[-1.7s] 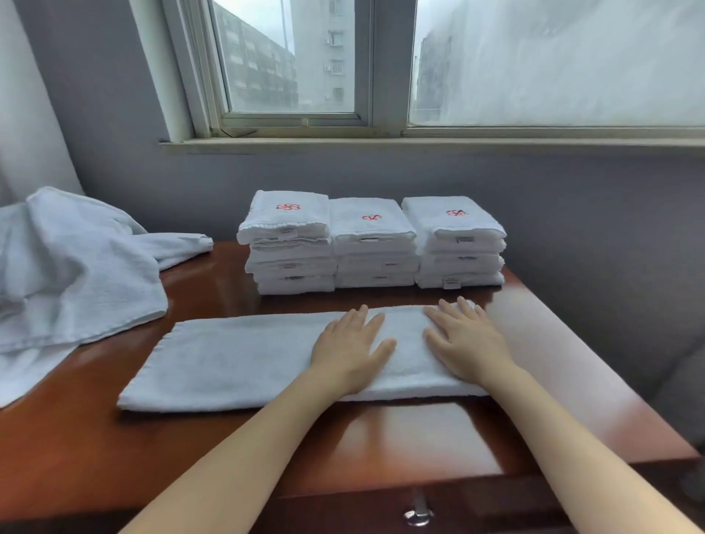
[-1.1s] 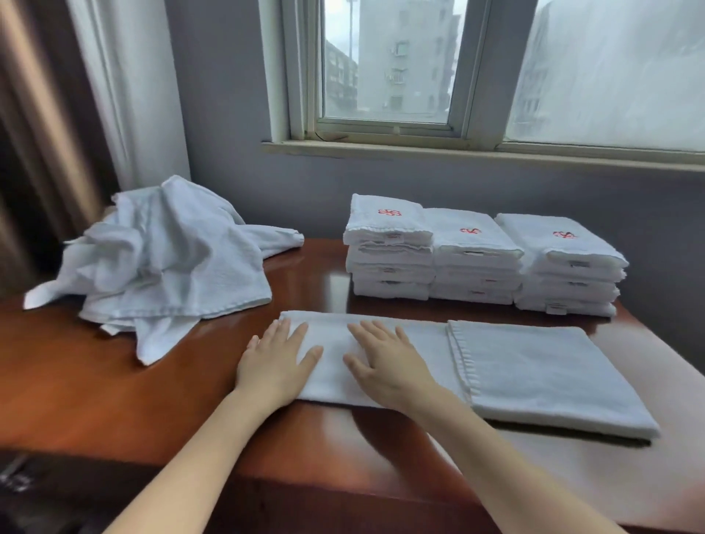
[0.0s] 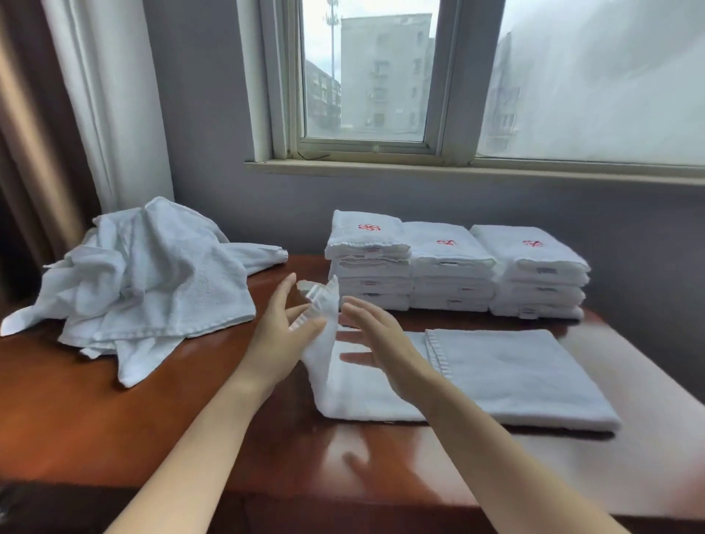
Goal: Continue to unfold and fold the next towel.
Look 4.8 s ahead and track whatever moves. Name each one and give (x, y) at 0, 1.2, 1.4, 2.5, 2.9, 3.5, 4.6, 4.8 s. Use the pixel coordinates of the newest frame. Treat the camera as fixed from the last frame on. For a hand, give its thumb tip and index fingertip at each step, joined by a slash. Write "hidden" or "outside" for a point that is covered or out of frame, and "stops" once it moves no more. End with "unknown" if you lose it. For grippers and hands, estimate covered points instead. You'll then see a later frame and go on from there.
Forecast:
white towel with blue flower emblem: (452, 372) (512, 374) (509, 380) (473, 392) (451, 389) (451, 394) (468, 263) (466, 224)
left hand: (323, 318)/(297, 274) (508, 349)/(510, 330) (510, 364)/(497, 334) (441, 349)/(439, 329) (414, 368)/(402, 332) (395, 395)/(410, 364) (413, 284)/(433, 225) (421, 237)/(434, 187)
right hand: (339, 309)/(328, 304) (584, 379)/(569, 342) (597, 366)/(588, 319) (537, 388)/(559, 404) (518, 401)/(511, 397) (517, 421)/(495, 367) (542, 302)/(531, 232) (531, 248)/(518, 189)

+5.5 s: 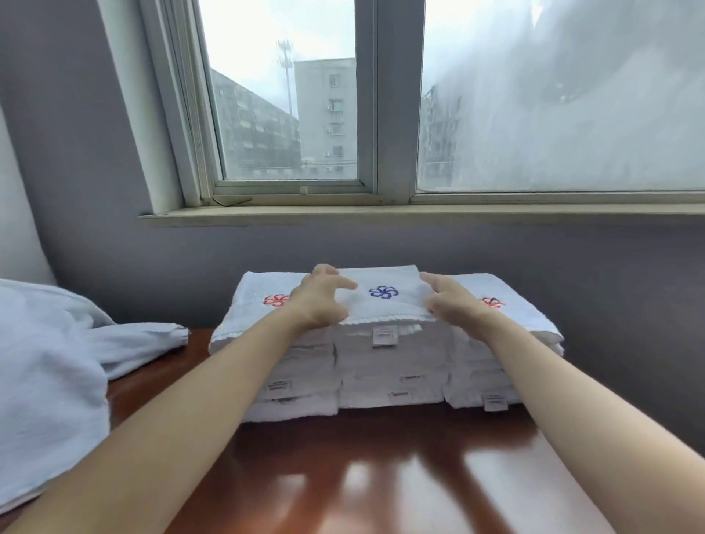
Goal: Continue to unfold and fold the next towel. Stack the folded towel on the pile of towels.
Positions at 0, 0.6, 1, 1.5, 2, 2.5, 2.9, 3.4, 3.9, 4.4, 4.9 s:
white towel with blue flower emblem: (382, 297) (388, 284) stops
white towel with purple flower emblem: (44, 385) (44, 385) (44, 385) (44, 385) (44, 385) (36, 439) outside outside outside outside outside
left hand: (339, 310)/(355, 285) (291, 349)/(294, 315) outside outside outside outside (139, 490)/(105, 441) outside outside outside (292, 472)/(267, 501)
right hand: (433, 309)/(418, 284) (354, 329)/(332, 299) (59, 493)/(16, 449) outside outside (41, 432)/(5, 453) outside outside outside outside (336, 517)/(330, 462)

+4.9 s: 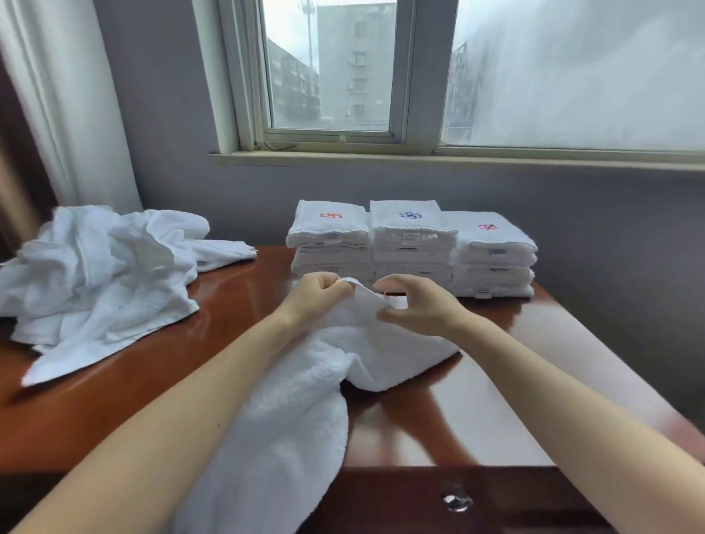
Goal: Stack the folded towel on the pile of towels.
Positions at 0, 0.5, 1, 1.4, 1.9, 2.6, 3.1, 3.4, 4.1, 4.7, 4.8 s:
white towel with purple flower emblem: (325, 369) (344, 341) (386, 352) (366, 366) (360, 372) (307, 301) (359, 359) (370, 394) (425, 395) stops
left hand: (356, 285)/(342, 298) (375, 276)/(346, 271) (394, 315)/(379, 308) (380, 300)/(374, 308) (337, 327)/(336, 342) (237, 65)/(218, 102) (312, 242)/(308, 243) (380, 346)/(381, 327) (456, 353)/(451, 325) (393, 341)/(398, 339) (343, 343)/(349, 338)
right hand: (378, 316)/(374, 294) (396, 231)/(396, 233) (439, 237)/(445, 249) (361, 289)/(371, 291) (397, 250)/(409, 259) (420, 123)/(436, 131) (416, 260)/(419, 244) (415, 327)/(403, 315) (476, 354)/(469, 325) (454, 336)/(444, 316) (404, 336)/(393, 323)

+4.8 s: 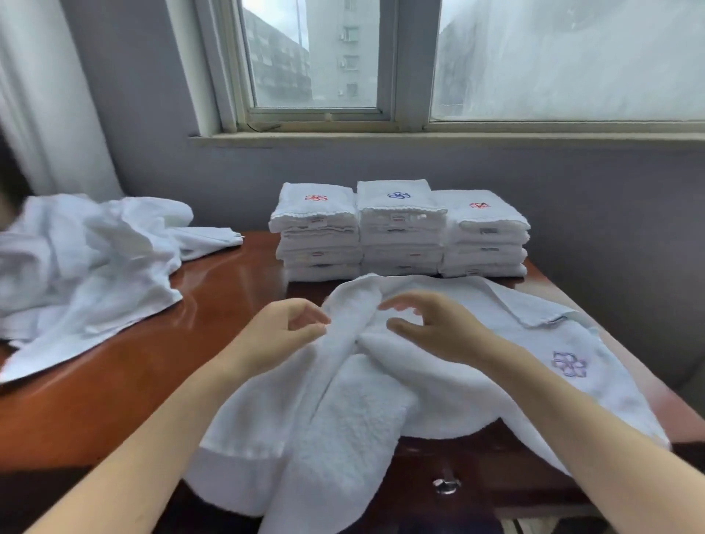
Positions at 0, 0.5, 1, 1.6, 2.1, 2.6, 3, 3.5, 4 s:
white towel with purple flower emblem: (408, 380) (401, 367) (321, 357) (337, 367) (337, 367) (360, 353) (355, 367) (369, 350) (391, 348)
left hand: (326, 330)/(331, 325) (247, 417)/(231, 413) (183, 282)/(173, 279) (266, 340)/(270, 323) (425, 338)/(423, 322) (463, 341)/(463, 310) (467, 329)/(461, 330) (464, 329)/(464, 300) (453, 288)/(456, 254)
right hand: (388, 320)/(377, 308) (277, 384)/(242, 368) (229, 268)/(222, 263) (313, 325)/(294, 313) (467, 334)/(454, 312) (484, 335)/(480, 307) (498, 336)/(503, 301) (514, 304)/(514, 309) (581, 261)/(565, 265)

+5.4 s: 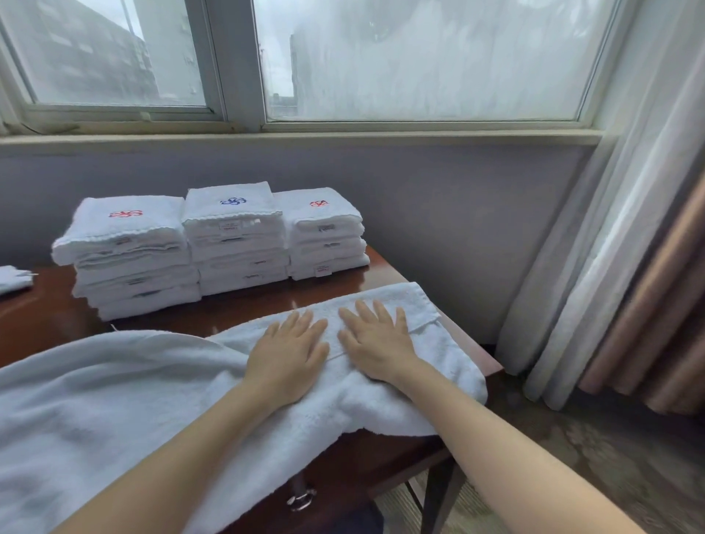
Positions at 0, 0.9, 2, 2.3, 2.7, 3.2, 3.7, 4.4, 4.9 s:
white towel with purple flower emblem: (215, 396) (215, 387) (203, 384) (194, 386) (163, 402) (200, 406) (201, 395) stops
left hand: (323, 340)/(323, 313) (311, 325)/(308, 321) outside/(0, 387) outside outside outside/(10, 387) (40, 390)/(38, 356) (192, 388)/(190, 340) (198, 381)/(191, 348)
right hand: (343, 329)/(342, 306) (348, 314)/(350, 290) (36, 394)/(43, 372) (40, 384)/(38, 359) (19, 359)/(8, 360) (89, 354)/(69, 359) (84, 377)/(92, 352) (205, 374)/(209, 330) (257, 369)/(265, 331)

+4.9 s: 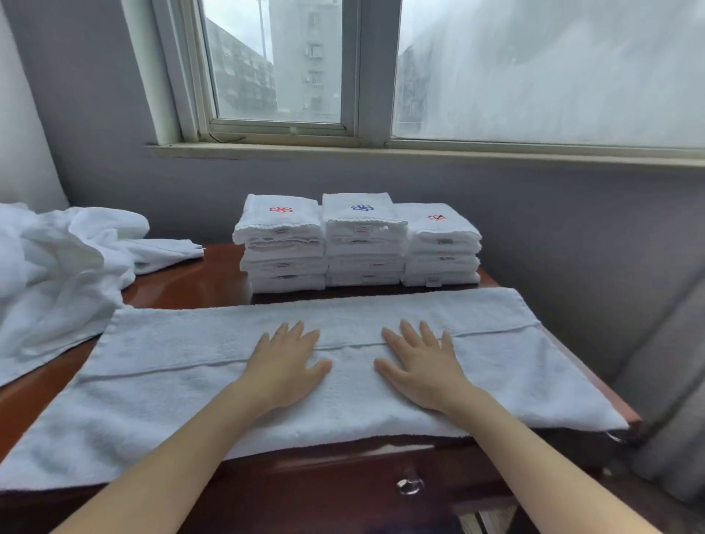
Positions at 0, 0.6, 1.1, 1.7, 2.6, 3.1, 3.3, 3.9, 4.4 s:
white towel with purple flower emblem: (331, 369) (324, 370) (329, 350) (332, 329) (319, 342) (336, 334) (336, 332) (340, 332) (359, 329)
left hand: (329, 356)/(322, 328) (335, 399)/(335, 397) (335, 361)/(324, 344) (328, 308)/(349, 295) (417, 336)/(439, 314) (454, 329)/(461, 304) (452, 330)/(454, 299) (488, 302)/(478, 303) (493, 290)/(485, 294)
right hand: (378, 358)/(384, 326) (411, 420)/(394, 403) (470, 349)/(463, 336) (449, 311)/(442, 306) (493, 337)/(468, 316) (519, 278)/(506, 257) (482, 324)/(467, 313) (531, 350)/(541, 339) (555, 328)/(556, 323)

